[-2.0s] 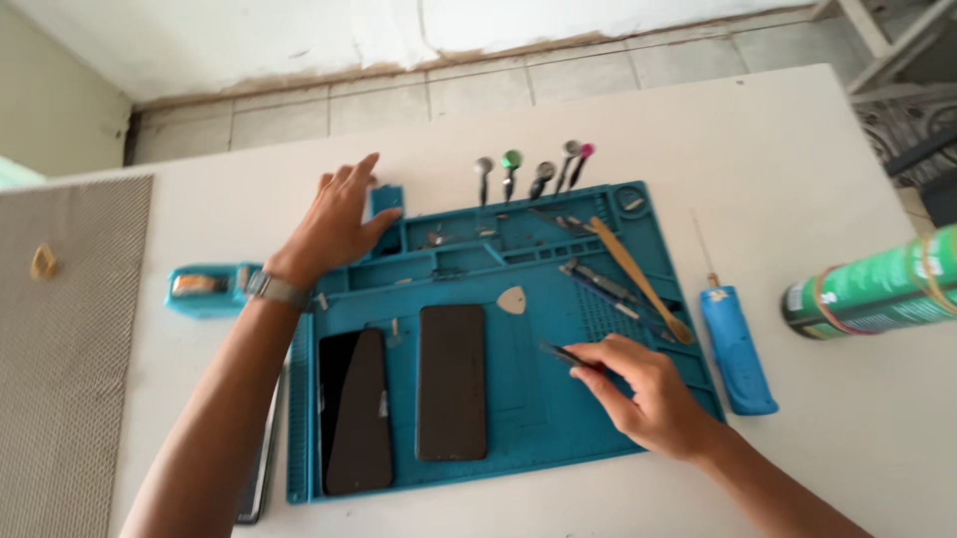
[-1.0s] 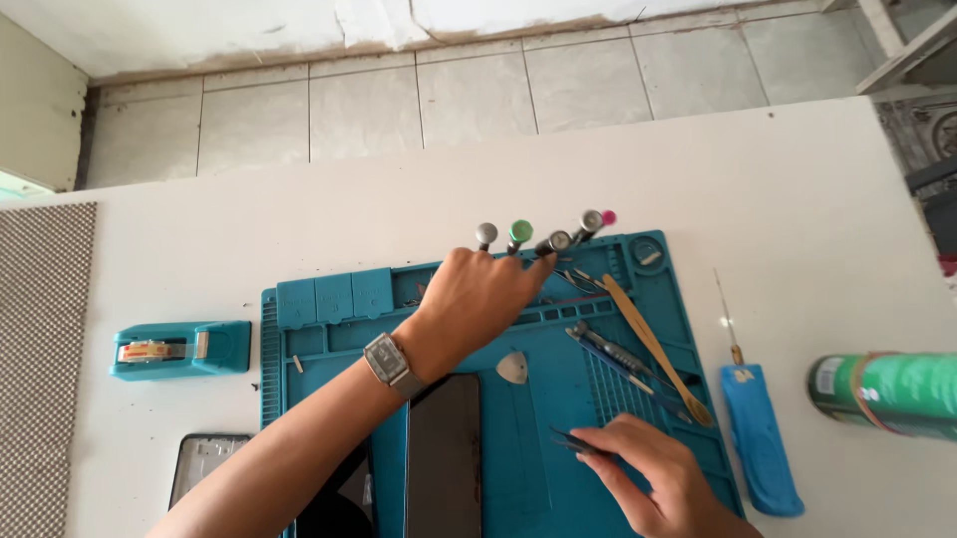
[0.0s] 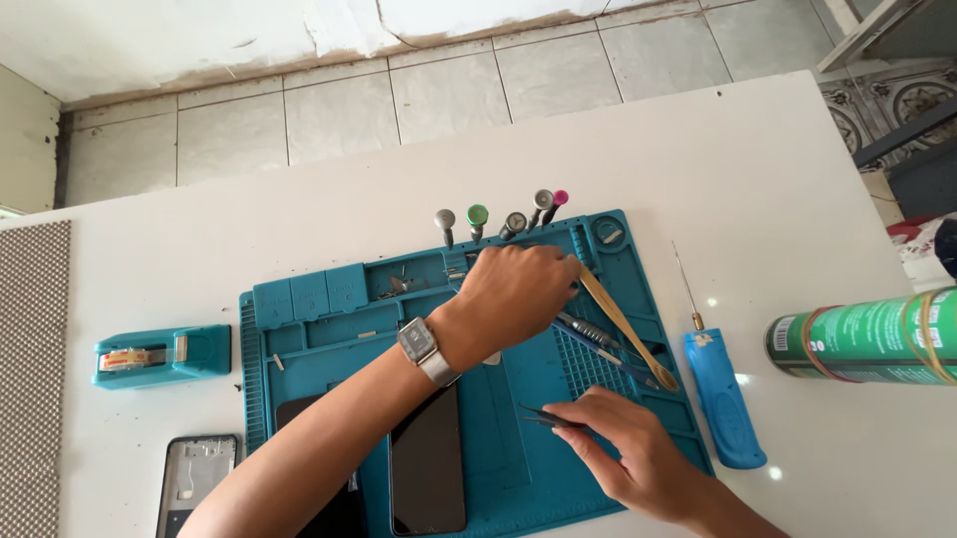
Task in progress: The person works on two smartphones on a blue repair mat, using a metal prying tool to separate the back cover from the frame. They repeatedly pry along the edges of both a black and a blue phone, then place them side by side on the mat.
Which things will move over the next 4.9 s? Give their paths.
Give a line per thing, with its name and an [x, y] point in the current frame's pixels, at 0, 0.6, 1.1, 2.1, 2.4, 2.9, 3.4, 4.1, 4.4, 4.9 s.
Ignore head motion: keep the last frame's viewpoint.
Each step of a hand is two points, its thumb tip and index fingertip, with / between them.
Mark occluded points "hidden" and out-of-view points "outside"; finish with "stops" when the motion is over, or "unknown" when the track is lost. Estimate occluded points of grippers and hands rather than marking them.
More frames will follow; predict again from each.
blue smartphone: [428, 459] [428, 459] [428, 459] [344, 458] [395, 460] [446, 461] [461, 480] [449, 487] outside [481, 470]
curved silver tweezers: [558, 421] [561, 423] [557, 441] [515, 471] [512, 466] [544, 436] [548, 494] [549, 503] [567, 503] [596, 477]
left hand: [565, 297]/[572, 278] [580, 294]/[563, 281] [465, 444]/[375, 391] [291, 430]/[381, 420] [365, 456]/[402, 417] [411, 461]/[454, 401] [418, 468]/[476, 424] [424, 489]/[449, 402] [416, 462]/[501, 440] outside/[483, 439]
right hand: [563, 439]/[551, 413] [565, 441]/[556, 421] [558, 444]/[560, 434] [547, 448]/[536, 425] [547, 449]/[537, 427] [571, 430]/[574, 391] [555, 495]/[553, 464] [558, 498]/[559, 478] [556, 515]/[557, 441] [589, 478]/[592, 494]

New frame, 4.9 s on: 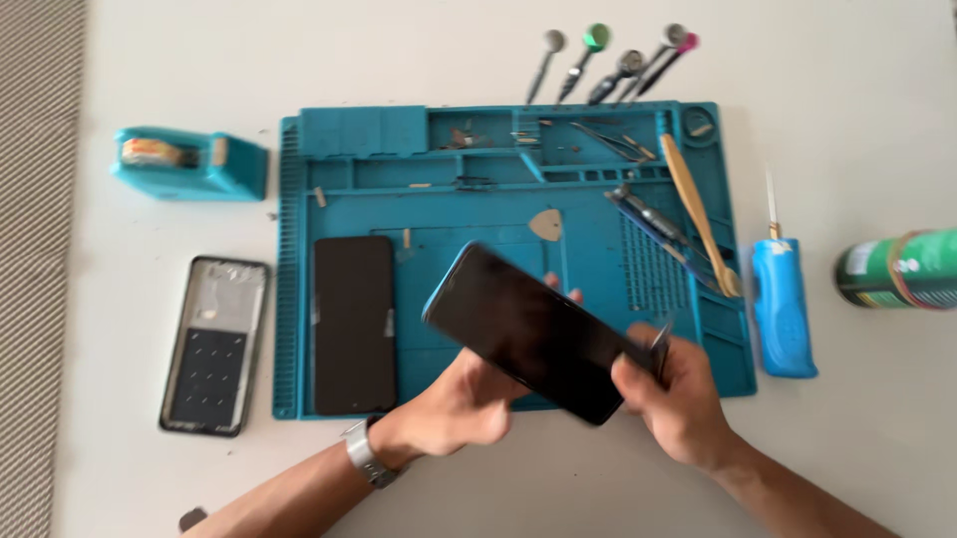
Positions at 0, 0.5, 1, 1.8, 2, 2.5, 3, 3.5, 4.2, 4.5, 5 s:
blue smartphone: [531, 332] [518, 361] [493, 357] [473, 355] [472, 355] [485, 321] [487, 328] [486, 362] [483, 354] stops
metal prying pick: [546, 224] [546, 224] hidden hidden hidden [585, 249] [583, 227] [558, 321] [545, 314] [549, 296] [544, 339]
curved silver tweezers: [661, 344] hidden hidden hidden hidden [664, 293] stops
left hand: [476, 396]/[548, 293] [530, 358]/[555, 342] [495, 336]/[524, 327] [464, 297]/[493, 329] [460, 296]/[493, 333] [462, 302]/[507, 289] [472, 313]/[510, 299] [512, 348]/[524, 327] [513, 344]/[528, 321] [510, 336]/[534, 309] [523, 359]/[532, 321]
right hand: [632, 358]/[629, 376] [570, 255]/[573, 227] [548, 256]/[532, 224] [573, 277]/[559, 255] [572, 277]/[556, 250] [584, 275]/[579, 235] [576, 249]/[587, 245] [539, 335]/[556, 352] [530, 327]/[559, 349] [536, 309]/[558, 335] [531, 339]/[558, 360]

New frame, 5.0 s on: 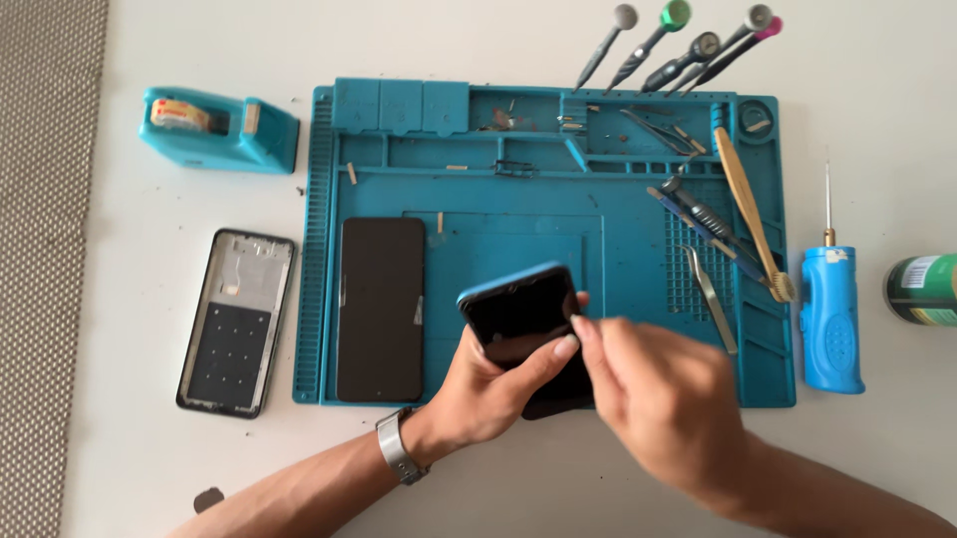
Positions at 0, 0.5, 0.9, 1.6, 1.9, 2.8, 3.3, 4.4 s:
blue smartphone: [531, 338] [525, 357] [523, 363] [537, 371] [540, 375] [486, 341] [518, 367] [538, 363]
metal prying pick: [594, 328] [591, 383] [582, 389] [574, 386] [566, 396] [544, 333] [561, 376] hidden
left hand: [565, 346]/[577, 307] [579, 392]/[603, 358] [578, 393]/[602, 355] [576, 398]/[594, 348] [574, 404]/[599, 345] [514, 336]/[526, 310] [565, 372]/[575, 335] [582, 373]/[572, 366]
right hand: [582, 327]/[610, 351] [603, 367]/[610, 360] [584, 373]/[603, 366] [569, 376]/[595, 358] [555, 398]/[587, 370] [556, 336]/[585, 341] [575, 363]/[591, 365] [595, 329]/[617, 340]

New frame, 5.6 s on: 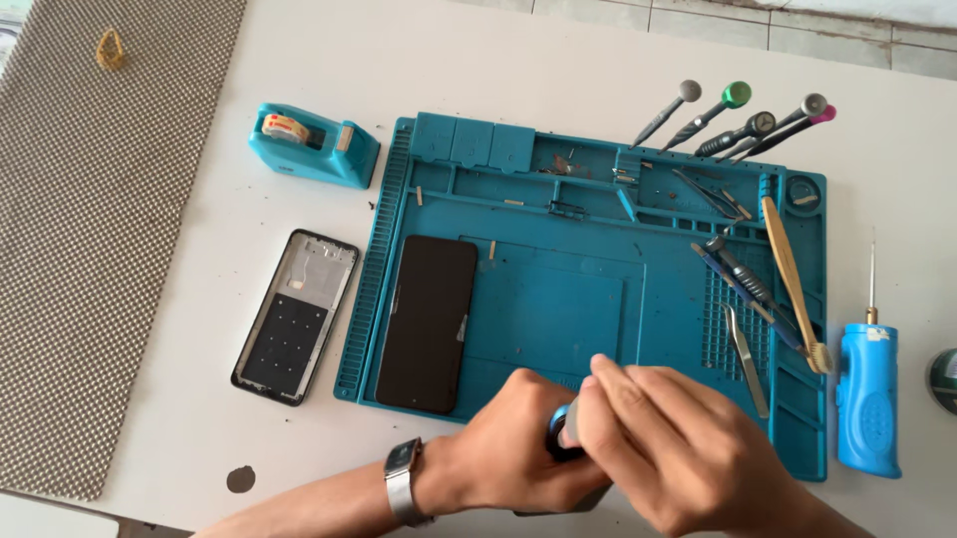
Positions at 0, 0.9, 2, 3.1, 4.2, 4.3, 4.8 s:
blue smartphone: [562, 427] [553, 415] [542, 400] [512, 362] [540, 424] [521, 380] [512, 390]
metal prying pick: hidden [625, 402] [584, 425] [583, 383] [600, 333] [596, 343] [571, 398]
left hand: [618, 449]/[579, 443] [558, 385]/[576, 379] [571, 434]/[578, 388] [540, 381]/[546, 356] [574, 440]/[571, 395] [559, 411]/[557, 374] [553, 410]/[554, 377]
right hand: [599, 399]/[608, 378] [645, 415]/[653, 405] [591, 441]/[600, 411] [593, 387]/[606, 368] [611, 361]/[608, 332] [615, 367]/[617, 346] [571, 408]/[587, 387]

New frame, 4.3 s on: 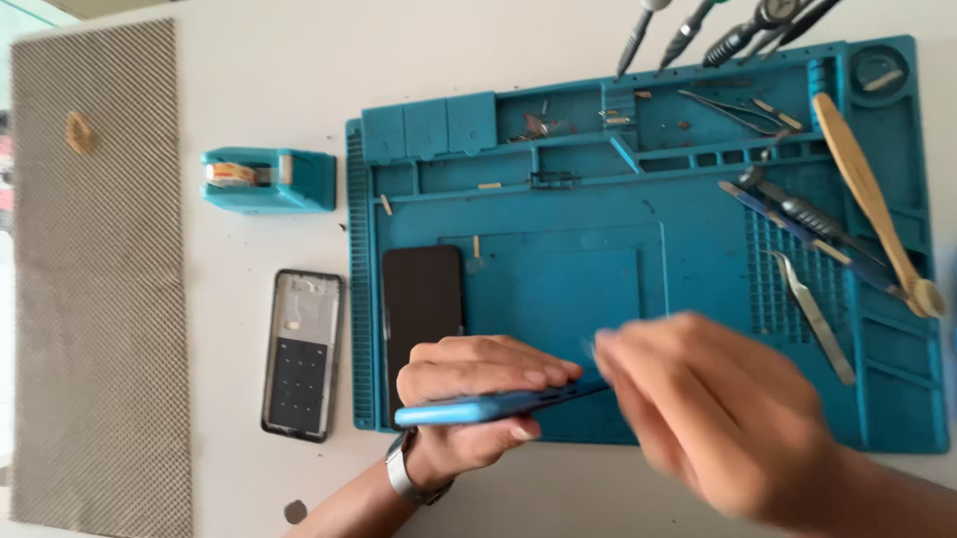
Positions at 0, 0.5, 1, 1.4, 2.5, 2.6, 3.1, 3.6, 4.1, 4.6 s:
blue smartphone: [501, 405] [494, 417] [527, 432] [520, 400] [489, 342] [485, 343] [489, 356] [505, 344] [513, 326] [499, 337]
metal prying pick: [597, 339] [560, 421] [567, 440] [578, 402] [591, 358] [592, 354] [581, 359] hidden hidden hidden
left hand: [545, 440]/[549, 387] [541, 437]/[548, 390] [561, 450]/[561, 394] [538, 404]/[550, 362] [483, 330]/[490, 302] [483, 335]/[489, 306] [511, 356]/[518, 323] [552, 358]/[557, 320] [549, 327]/[541, 290] [516, 323]/[520, 296]
right hand: [620, 368]/[614, 347] [566, 429]/[575, 408] [580, 450]/[589, 422] [608, 422]/[603, 390] [607, 357]/[621, 347] [593, 364]/[611, 353] [584, 369]/[611, 370] [588, 346]/[622, 347] [598, 339]/[638, 357] [609, 375]/[649, 394]

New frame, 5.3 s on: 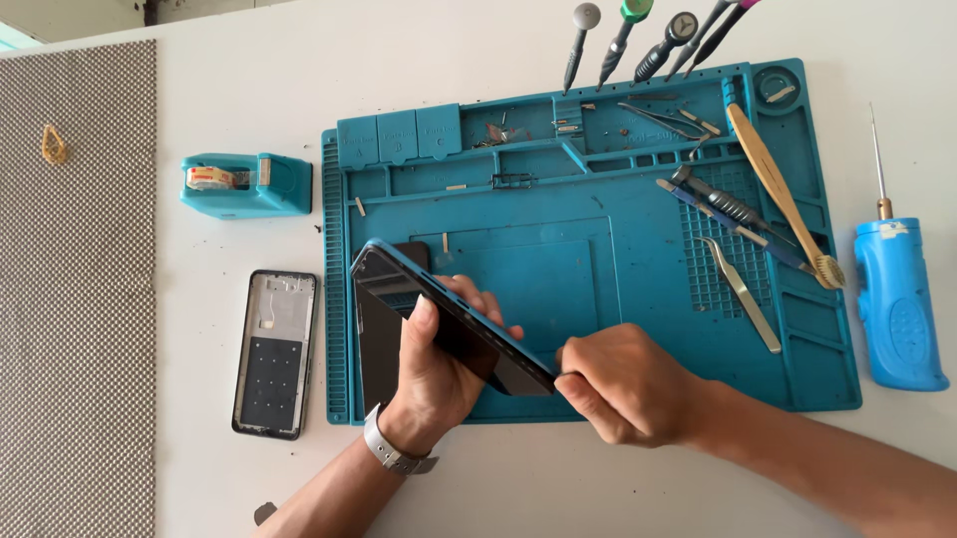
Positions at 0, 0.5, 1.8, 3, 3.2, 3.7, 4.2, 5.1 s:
blue smartphone: [453, 318] [458, 304] [439, 308] [433, 312] [430, 312] [442, 311] [450, 314] [447, 323]
metal prying pick: [559, 362] hidden [549, 342] [529, 356] [530, 354] [516, 403] [510, 400] [509, 407]
left hand: [428, 304]/[461, 292] [398, 277]/[458, 235] [386, 269]/[433, 252] [384, 278]/[430, 244] [375, 279]/[427, 247] [357, 268]/[449, 253] [364, 265]/[465, 260] [364, 274]/[463, 272]
right hand: [559, 383]/[584, 389] [574, 335]/[590, 363] [546, 335]/[548, 389] [527, 355]/[532, 398] [530, 352]/[535, 396] [528, 407]/[551, 400] [553, 400]/[545, 395] [560, 410]/[548, 398]

